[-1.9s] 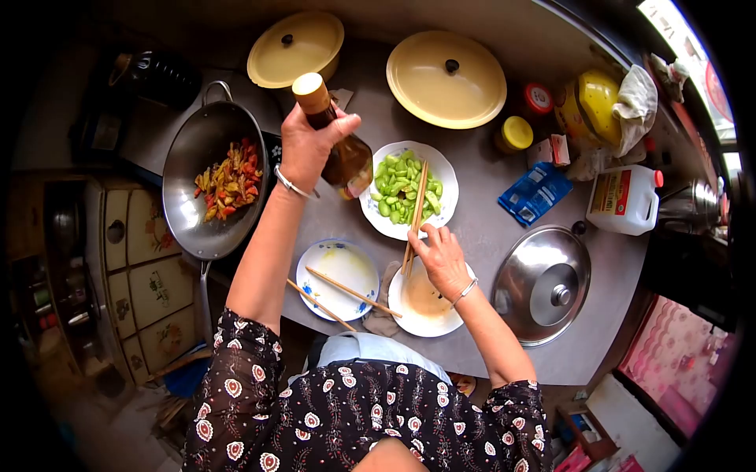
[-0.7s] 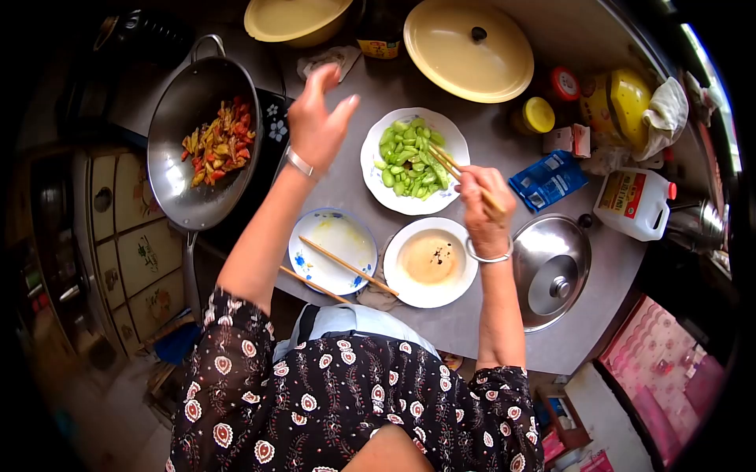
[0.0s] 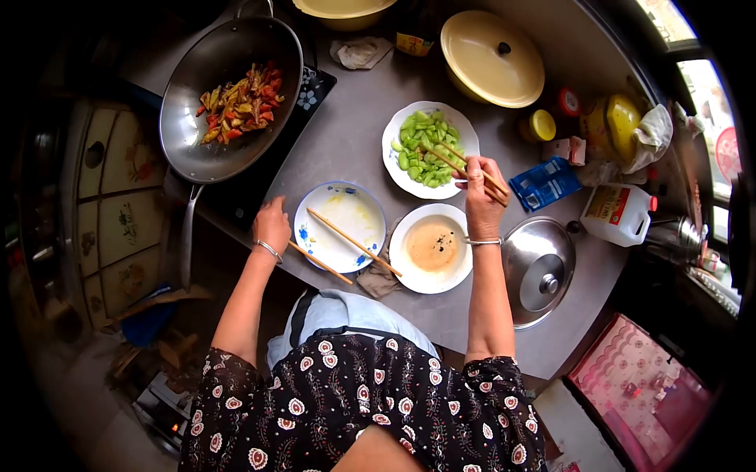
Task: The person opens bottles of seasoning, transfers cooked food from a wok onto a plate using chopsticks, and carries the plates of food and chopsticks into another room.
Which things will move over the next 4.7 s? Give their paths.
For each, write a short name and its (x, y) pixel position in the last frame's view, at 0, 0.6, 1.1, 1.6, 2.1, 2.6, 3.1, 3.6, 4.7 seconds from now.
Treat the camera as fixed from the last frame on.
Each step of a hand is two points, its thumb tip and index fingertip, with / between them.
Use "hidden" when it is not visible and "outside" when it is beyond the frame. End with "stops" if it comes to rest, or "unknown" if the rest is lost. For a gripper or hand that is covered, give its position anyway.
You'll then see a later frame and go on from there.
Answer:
pair of wooden chopsticks: (467, 172) (455, 159) (491, 174) (467, 170) (471, 173) (483, 190) (476, 189) (462, 199) (480, 160)
left hand: (282, 214)/(283, 199) (291, 202)/(285, 187) stops
right hand: (470, 159)/(465, 160) (464, 145)/(457, 145) (496, 164)/(489, 161) (475, 163)/(468, 162) (479, 164)/(470, 163) (492, 179)/(485, 180) (477, 179)/(470, 179) (463, 190)/(460, 192) (490, 152)/(482, 151)

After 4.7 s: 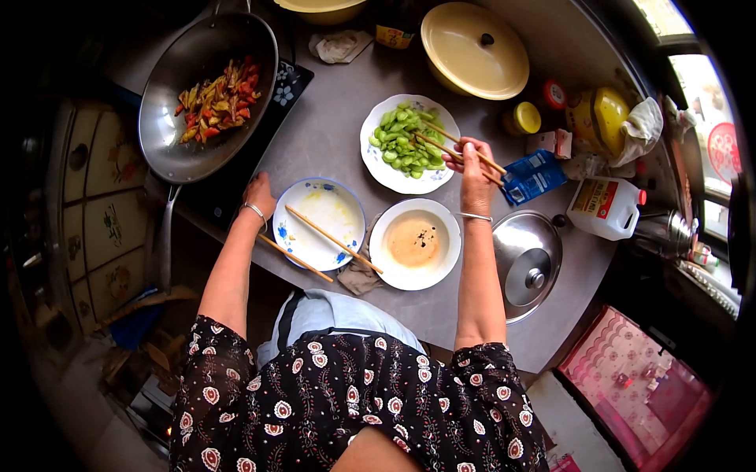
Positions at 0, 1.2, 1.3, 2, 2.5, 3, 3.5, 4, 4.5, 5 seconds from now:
pair of wooden chopsticks: (461, 153) (438, 143) (436, 145) (429, 161) (466, 176) (446, 169) (456, 181) (461, 194) (471, 172) (461, 155)
right hand: (470, 145)/(463, 144) (443, 136)/(438, 135) (440, 137)/(435, 135) (432, 156)/(426, 153) (470, 167)/(463, 162) (456, 163)/(451, 161) (462, 172)/(455, 170) (471, 183)/(465, 182) (480, 163)/(472, 159) (470, 142)/(463, 140)

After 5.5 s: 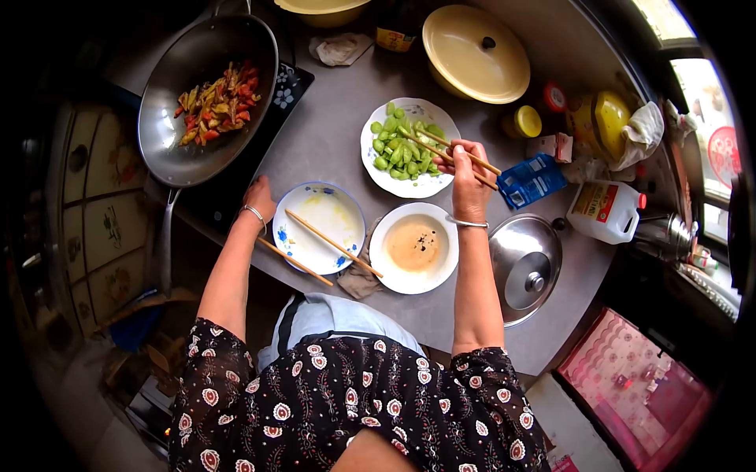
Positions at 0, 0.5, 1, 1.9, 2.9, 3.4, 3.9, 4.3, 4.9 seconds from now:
pair of wooden chopsticks: (450, 156) (432, 145) (435, 166) (438, 199) (410, 261) stops
pair of yellow wooden chopsticks: (315, 253) (315, 253) (315, 253) (315, 253) (315, 253) (305, 249) (297, 254) (299, 271) (291, 291)
left hand: (269, 202)/(264, 185) (270, 202)/(264, 184) (269, 203)/(264, 185) (267, 198)/(265, 184) (269, 214)/(265, 204) (285, 255)/(282, 264) (286, 260)/(288, 269) (293, 264)/(302, 270) (262, 271)/(278, 286)
right hand: (455, 144)/(450, 143) (442, 141)/(434, 138) (435, 162)/(430, 157) (443, 191)/(436, 187) (408, 277)/(406, 265) (368, 277)/(372, 262) (341, 291)/(344, 286) (319, 323)/(325, 307) (288, 311)/(285, 304)

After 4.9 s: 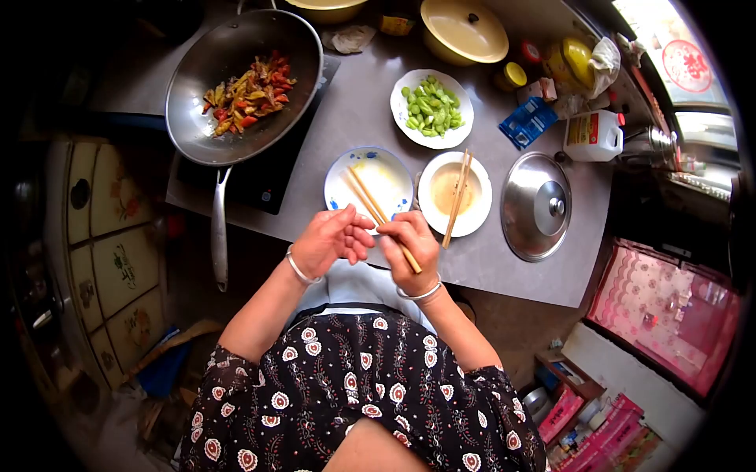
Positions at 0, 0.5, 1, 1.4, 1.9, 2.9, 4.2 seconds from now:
pair of yellow wooden chopsticks: (384, 219) (380, 215) (378, 195) (349, 215) (335, 212) (318, 185) (369, 243)
steel wok with long handle: (244, 87) (241, 86) (244, 85) (246, 87) (255, 90) (303, 126) (326, 143)
stir-fried eggplant and tomato: (249, 93) (249, 93) (248, 94) (251, 95) (250, 96) (318, 144) (352, 165)
left hand: (349, 209)/(365, 223) (208, 192)/(210, 188) (227, 168)/(244, 162) (219, 170)/(236, 169) (216, 189)/(220, 192) (255, 246)/(257, 248) (269, 254)/(265, 258)
right hand: (387, 238)/(385, 229) (411, 237)/(396, 220) (413, 210)/(398, 197) (389, 241)/(373, 222) (385, 248)/(368, 224) (339, 202)/(329, 184) (379, 259)/(377, 245)

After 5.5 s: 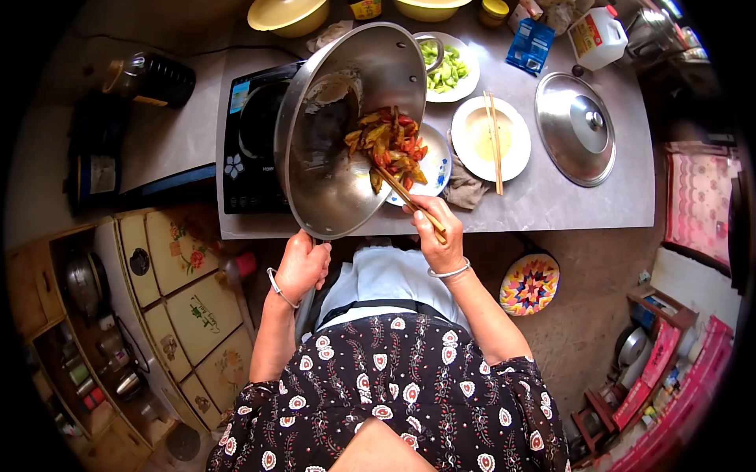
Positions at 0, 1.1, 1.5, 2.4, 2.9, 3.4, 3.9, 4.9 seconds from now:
pair of yellow wooden chopsticks: (410, 201) (427, 190) (421, 169) (434, 192) (436, 184) (437, 196) (431, 195) (431, 182)
steel wok with long handle: (351, 131) (351, 132) (351, 135) (352, 135) (349, 138) (344, 137) (341, 135) (267, 123)
stir-fried eggplant and tomato: (389, 146) (392, 149) (398, 157) (406, 174) (408, 174) (409, 168) stops
left hand: (329, 247)/(327, 253) (325, 248)/(323, 255) (325, 249)/(323, 255) (323, 250)/(324, 244) (321, 251)/(320, 257) (317, 249)/(316, 255) (314, 249)/(316, 243) (268, 210)/(275, 211)
right hand: (419, 213)/(415, 201) (442, 202)/(436, 191) (434, 180)/(428, 170) (441, 194)/(436, 185) (440, 186)/(436, 179) (442, 197)/(436, 189) (436, 196)/(433, 190) (454, 193)/(446, 186)

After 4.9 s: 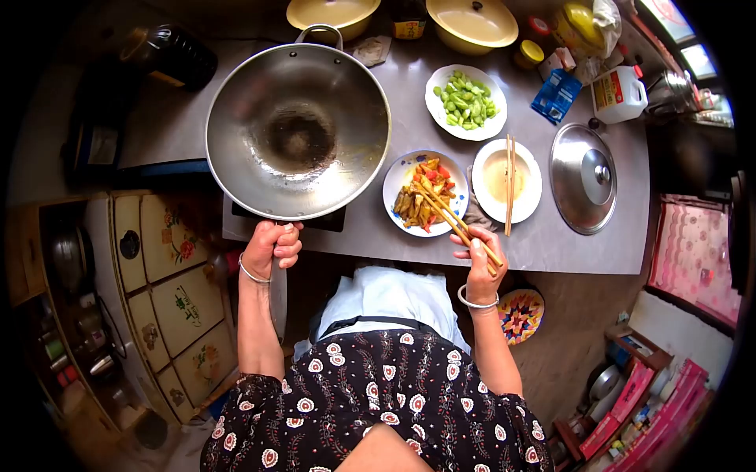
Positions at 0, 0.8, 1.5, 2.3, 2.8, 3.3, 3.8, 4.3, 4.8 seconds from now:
pair of yellow wooden chopsticks: (458, 224) (481, 352) (474, 277) (466, 230) (542, 245) (552, 210) (524, 189) stops
steel wok with long handle: (298, 132) (283, 120) stops
left hand: (290, 226)/(297, 229) (270, 203)/(283, 208) (253, 209)/(254, 209) (390, 213)/(389, 209) (395, 209)/(395, 201) (394, 210)/(394, 202) (391, 212)/(392, 202) (397, 213)/(399, 199) (400, 202)/(402, 187)
right hand: (478, 239)/(471, 230) (551, 239)/(527, 255) (582, 258)/(569, 256) (476, 240)/(474, 231) (568, 272)/(559, 258) (544, 234)/(550, 223) (525, 218)/(523, 205) (534, 209)/(540, 193) (544, 203)/(551, 197)

